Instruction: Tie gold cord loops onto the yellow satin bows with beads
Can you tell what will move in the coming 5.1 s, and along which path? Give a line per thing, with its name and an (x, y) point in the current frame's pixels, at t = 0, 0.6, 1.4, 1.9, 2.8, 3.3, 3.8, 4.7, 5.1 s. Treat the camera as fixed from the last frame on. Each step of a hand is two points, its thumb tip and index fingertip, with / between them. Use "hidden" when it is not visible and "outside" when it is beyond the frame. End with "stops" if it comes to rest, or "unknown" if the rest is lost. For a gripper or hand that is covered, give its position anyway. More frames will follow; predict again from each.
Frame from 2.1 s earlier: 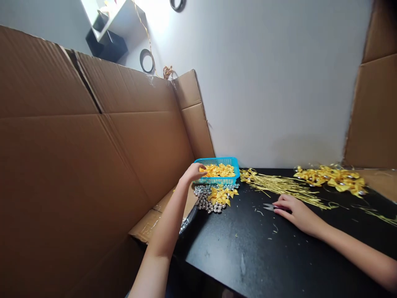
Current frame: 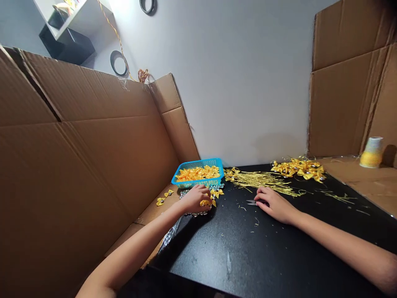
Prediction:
yellow satin bow: hidden (214, 202) (219, 200) (253, 210) (268, 206) (262, 210) (260, 206) (260, 211) (258, 209)
left hand: (211, 210)/(212, 206) (212, 202)/(212, 203) (213, 200)/(216, 204) (258, 249)/(263, 228) (266, 228)/(267, 208) (261, 210)/(260, 214) (257, 205)/(260, 214) (261, 212)/(262, 215) (263, 214)/(260, 206)
right hand: (257, 202)/(255, 203) (257, 202)/(255, 202) (254, 205)/(253, 204) (255, 206)/(253, 207) (274, 201)/(274, 202) (262, 208)/(264, 208) (266, 199)/(264, 201) (263, 211)/(262, 213) (264, 211)/(262, 212)

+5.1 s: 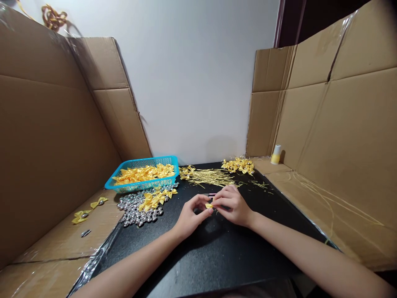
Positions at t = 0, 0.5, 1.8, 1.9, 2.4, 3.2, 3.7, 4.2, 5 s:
yellow satin bow: (209, 205) (211, 201) (212, 209) (212, 209) (212, 207) (210, 218) stops
long gold cord: (324, 201) (324, 201) (323, 197) (323, 197) (321, 153) (302, 137) (293, 161) (286, 171) (277, 161)
left hand: (213, 209)/(211, 202) (212, 209)/(210, 205) (210, 203)/(206, 211) (210, 203)/(206, 211) (209, 202)/(206, 210) (249, 156)/(245, 153) (248, 139)/(244, 140) (264, 141)/(260, 140) (263, 156)/(257, 142)
right hand: (214, 206)/(212, 207) (219, 199)/(217, 202) (289, 175)/(288, 170) (288, 173)/(287, 169) (344, 97)/(344, 102) (271, 112)/(273, 110) (254, 114)/(255, 112) (252, 116)/(254, 113) (253, 118)/(256, 116)

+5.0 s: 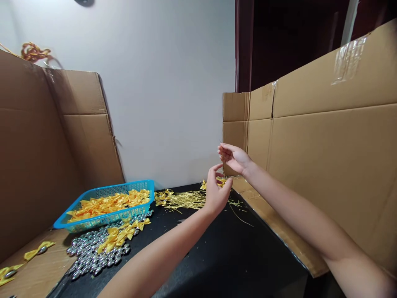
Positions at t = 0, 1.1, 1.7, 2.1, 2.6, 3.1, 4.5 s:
long gold cord: (227, 185) (236, 168) (239, 171) (238, 181) (231, 197) (224, 232) (227, 168)
left hand: (230, 178)/(224, 166) (223, 202)/(240, 224) (229, 216)/(239, 234) (232, 244)/(238, 248) (219, 278)/(230, 290) outside (153, 286)/(161, 269)
right hand: (221, 146)/(222, 145) (238, 110)/(238, 111) (242, 111)/(243, 112) (244, 115)/(246, 115) (236, 127)/(238, 127) (219, 145)/(216, 147) (221, 125)/(220, 132)

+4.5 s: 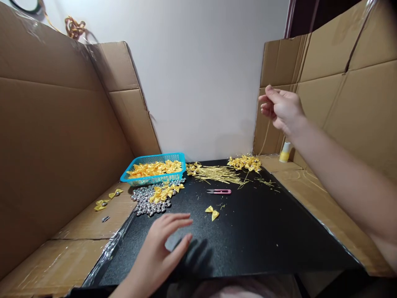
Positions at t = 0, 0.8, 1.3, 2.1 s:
yellow satin bow: (213, 212) (213, 212) (214, 214) (209, 198)
long gold cord: (264, 142) (226, 180) (223, 207) (243, 195)
left hand: (190, 233)/(196, 223) (221, 163)/(221, 165) (214, 206)/(216, 202) (210, 201)/(208, 202)
right hand: (262, 85)/(260, 96) (221, 163)/(220, 171) (220, 189)/(223, 194) (256, 167)/(253, 174)

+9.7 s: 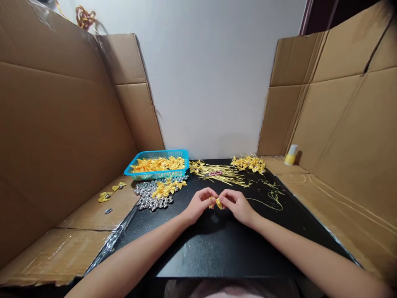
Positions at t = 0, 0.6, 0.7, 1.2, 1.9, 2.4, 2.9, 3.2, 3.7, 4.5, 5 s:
yellow satin bow: (216, 203) (219, 210) (218, 209) (218, 198) (218, 194) (221, 198) (220, 200) (220, 200) (220, 203) (221, 207) (222, 208)
left hand: (219, 200)/(218, 198) (222, 209)/(217, 205) (221, 209)/(218, 204) (219, 198)/(219, 198) (220, 199)/(218, 197) (225, 205)/(220, 200) (222, 199)/(217, 201) (223, 202)/(217, 204) (223, 207)/(216, 211) (220, 210)/(219, 215) (220, 212)/(221, 216)
right hand: (219, 197)/(220, 204) (219, 202)/(222, 211) (219, 201)/(222, 210) (227, 196)/(234, 208) (227, 199)/(234, 210) (225, 206)/(235, 217) (225, 206)/(235, 217) (226, 204)/(235, 217) (226, 207)/(234, 218) (227, 209)/(229, 223) (226, 211)/(229, 223)

